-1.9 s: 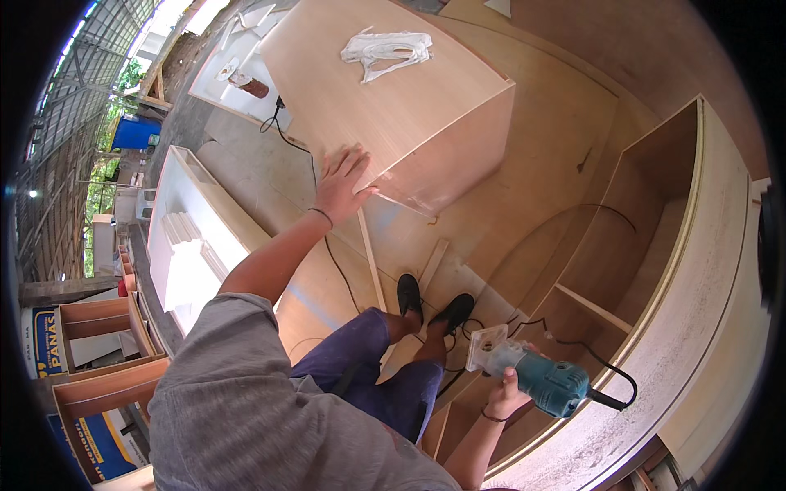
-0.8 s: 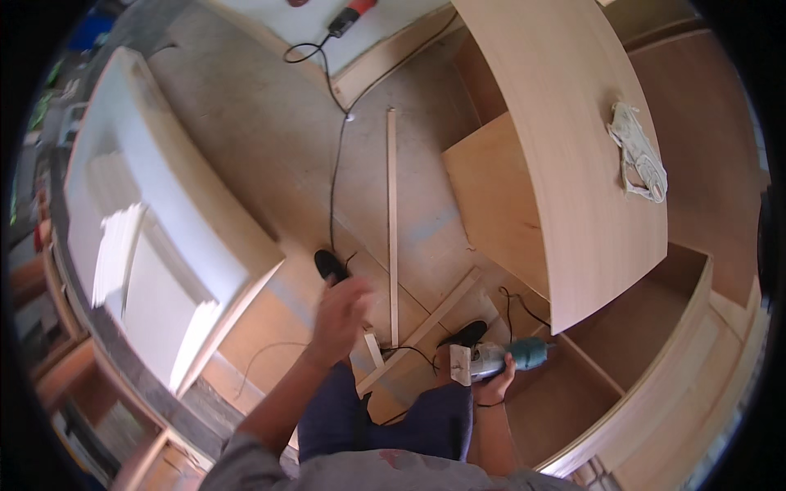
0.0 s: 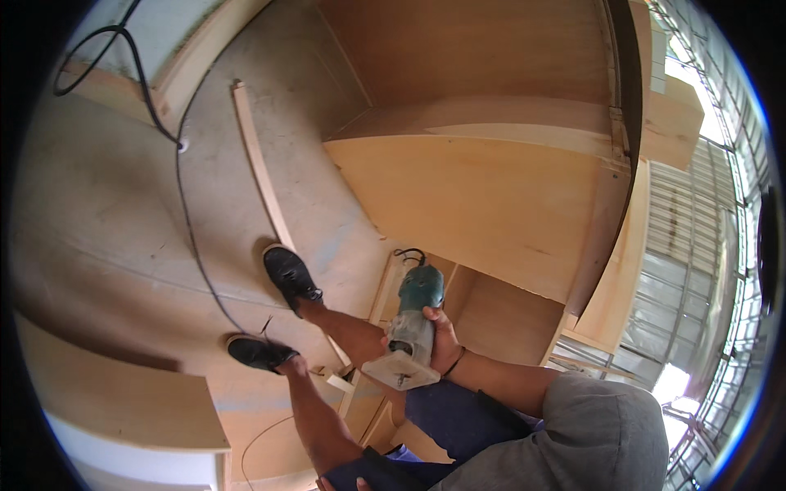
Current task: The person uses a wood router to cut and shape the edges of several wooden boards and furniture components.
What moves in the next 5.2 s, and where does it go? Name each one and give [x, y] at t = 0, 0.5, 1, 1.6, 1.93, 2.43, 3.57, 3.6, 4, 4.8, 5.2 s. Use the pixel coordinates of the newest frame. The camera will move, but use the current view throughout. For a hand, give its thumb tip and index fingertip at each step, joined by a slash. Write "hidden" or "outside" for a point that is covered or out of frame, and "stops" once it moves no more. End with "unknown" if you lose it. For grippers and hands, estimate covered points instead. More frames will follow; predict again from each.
teal wood trim router: [414, 322] [403, 324] [407, 327] [419, 340] [451, 392] [637, 448] [617, 379] [614, 378] [603, 328] [611, 313] [617, 300]
right hand: [428, 306]/[393, 319] [418, 313]/[380, 325] [422, 316]/[386, 327] [428, 342]/[390, 347] [451, 410]/[410, 405] outside/[611, 451] [608, 393]/[612, 358] [607, 390]/[610, 354] [590, 341]/[601, 306] [599, 333]/[607, 290] [599, 317]/[610, 275]

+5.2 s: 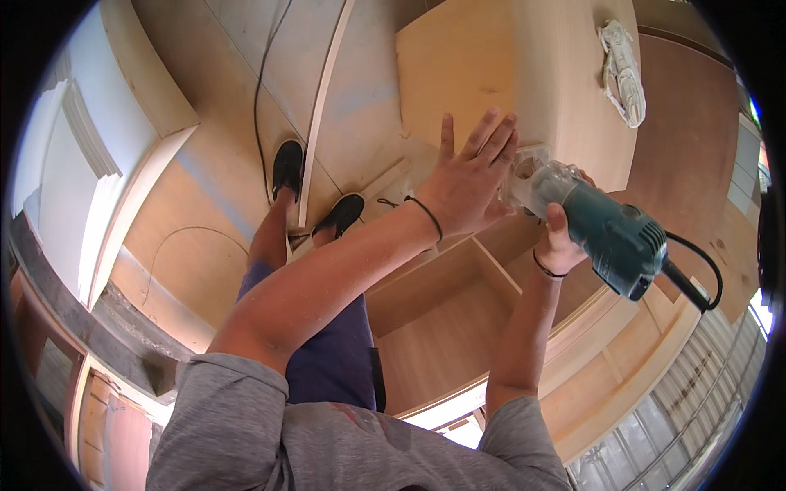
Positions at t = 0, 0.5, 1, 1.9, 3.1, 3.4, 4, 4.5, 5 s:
teal wood trim router: [597, 228] [600, 115] [600, 6] outside outside outside outside [677, 15] [717, 189]
left hand: [510, 211]/[511, 137] [479, 128]/[451, 53] [261, 201]/[231, 163] outside outside outside outside outside outside
right hand: [550, 203]/[592, 182] [547, 91]/[586, 82] outside outside outside outside outside outside/[663, 6] [713, 169]/[706, 179]

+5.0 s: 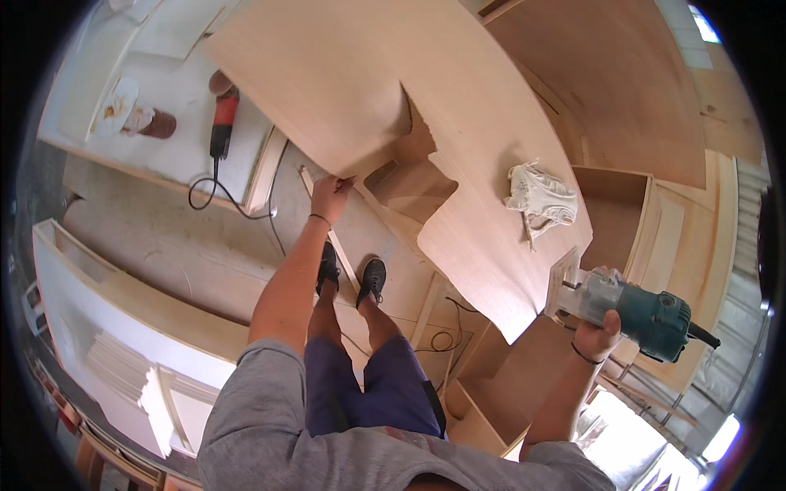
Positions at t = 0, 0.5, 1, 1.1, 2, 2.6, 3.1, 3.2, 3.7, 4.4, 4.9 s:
teal wood trim router: [626, 308] [625, 323] [627, 319] [625, 319] [572, 253] [482, 248] [478, 257] [483, 253] [506, 224] [481, 249] [492, 239]
wood veneer offcut with dark underside: [313, 86] [287, 82] [285, 87] [236, 126] [205, 246] stops
left hand: [353, 181]/[353, 175] [313, 168]/[313, 168] [268, 183]/[266, 181] [245, 208]/[243, 207] [318, 259]/[313, 250] [397, 241]/[397, 218] [408, 250]/[409, 231] [411, 245]/[412, 229] [433, 220]/[434, 207] [411, 242]/[413, 228] [419, 236]/[418, 222]
right hand: [611, 316]/[629, 278] [617, 332]/[624, 297] [629, 330]/[620, 291] [625, 330]/[619, 289] [555, 260]/[573, 210] [443, 266]/[499, 204] [445, 277]/[494, 212] [449, 271]/[500, 206] [468, 239]/[519, 183] [441, 267]/[497, 207] [453, 255]/[504, 197]

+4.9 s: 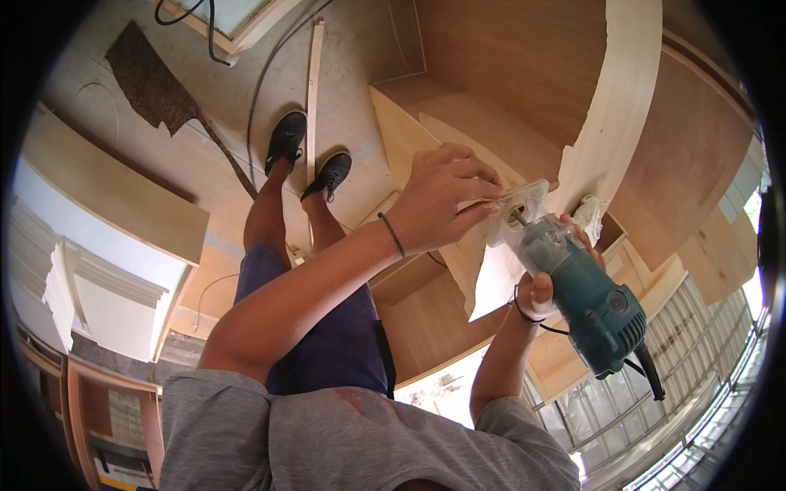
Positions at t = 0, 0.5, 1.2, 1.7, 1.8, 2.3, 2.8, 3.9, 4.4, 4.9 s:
teal wood trim router: [575, 280] [570, 286] [552, 295] [564, 289] [563, 291] [572, 284] [548, 300] [502, 376] [494, 361] [504, 341]
left hand: [488, 211]/[497, 195] [481, 214]/[488, 199] [465, 222]/[474, 206] [481, 215]/[489, 202] [479, 217]/[487, 203] [489, 210]/[495, 197] [457, 223]/[464, 208] [408, 309]/[420, 294] [448, 330]/[453, 313] [456, 302]/[454, 283]
right hand: [541, 279]/[594, 239] [533, 287]/[593, 248] [516, 295]/[573, 253] [535, 289]/[584, 246] [532, 293]/[584, 247] [541, 286]/[590, 241] [505, 305]/[575, 260] [483, 381]/[518, 360] [468, 360]/[507, 342] [475, 335]/[516, 316]

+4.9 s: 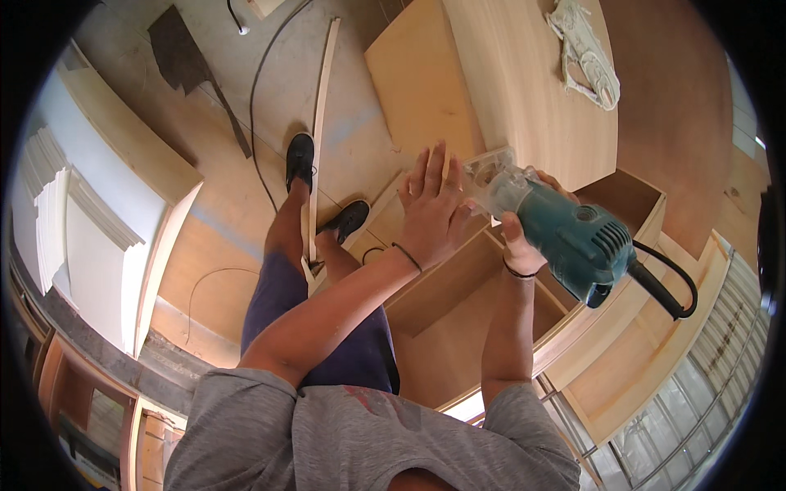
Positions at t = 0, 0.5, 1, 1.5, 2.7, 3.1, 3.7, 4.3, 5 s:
teal wood trim router: [555, 228] [561, 104] outside outside [549, 133] [536, 235] [530, 339] [578, 418] [645, 378]
left hand: [468, 205]/[455, 155] [455, 104]/[429, 61] [434, 20]/outside outside [459, 144]/[424, 93] [464, 226]/[438, 174] [413, 298]/[407, 252] [551, 457]/[629, 435] [630, 412]/[684, 389]
right hand: [502, 215]/[560, 182] [489, 88]/[534, 62] outside outside [479, 135]/[509, 94] [485, 234]/[535, 197] [497, 339]/[537, 311] [553, 416]/[590, 382] [616, 354]/[656, 312]

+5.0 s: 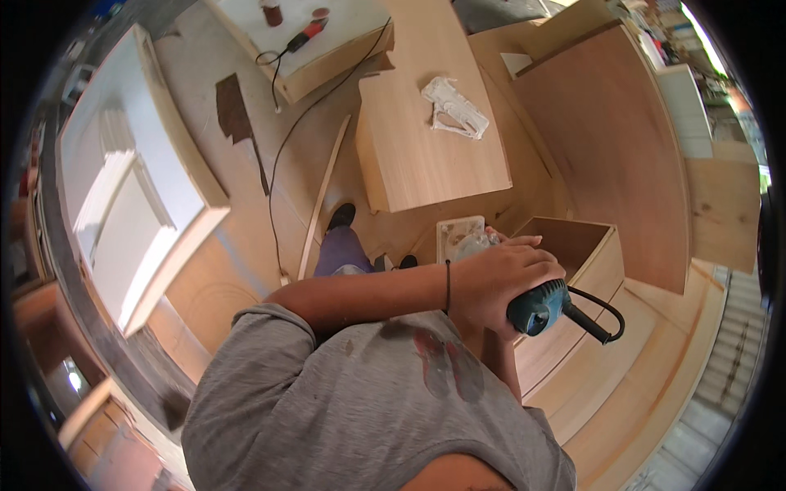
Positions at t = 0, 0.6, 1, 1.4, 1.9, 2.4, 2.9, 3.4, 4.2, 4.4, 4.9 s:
teal wood trim router: [518, 290] [538, 251] [504, 210] [461, 184] [457, 196] [439, 205] [439, 200] [455, 184] [449, 188] stops
left hand: [514, 328]/[564, 277] [510, 287]/[496, 248] [413, 239]/[385, 215] [422, 225]/[397, 190] [431, 225]/[409, 195] [474, 212]/[445, 184] [464, 193]/[447, 182] [423, 222]/[401, 200] [422, 215]/[412, 196] stops
right hand: [478, 271]/[516, 238] [502, 267]/[521, 227] [472, 231]/[481, 196] [440, 203]/[445, 173] [437, 219]/[444, 171] [442, 218]/[432, 173] [438, 214]/[437, 170] [435, 205]/[437, 159] [434, 208]/[432, 163] [434, 212]/[434, 164] [429, 214]/[431, 161]

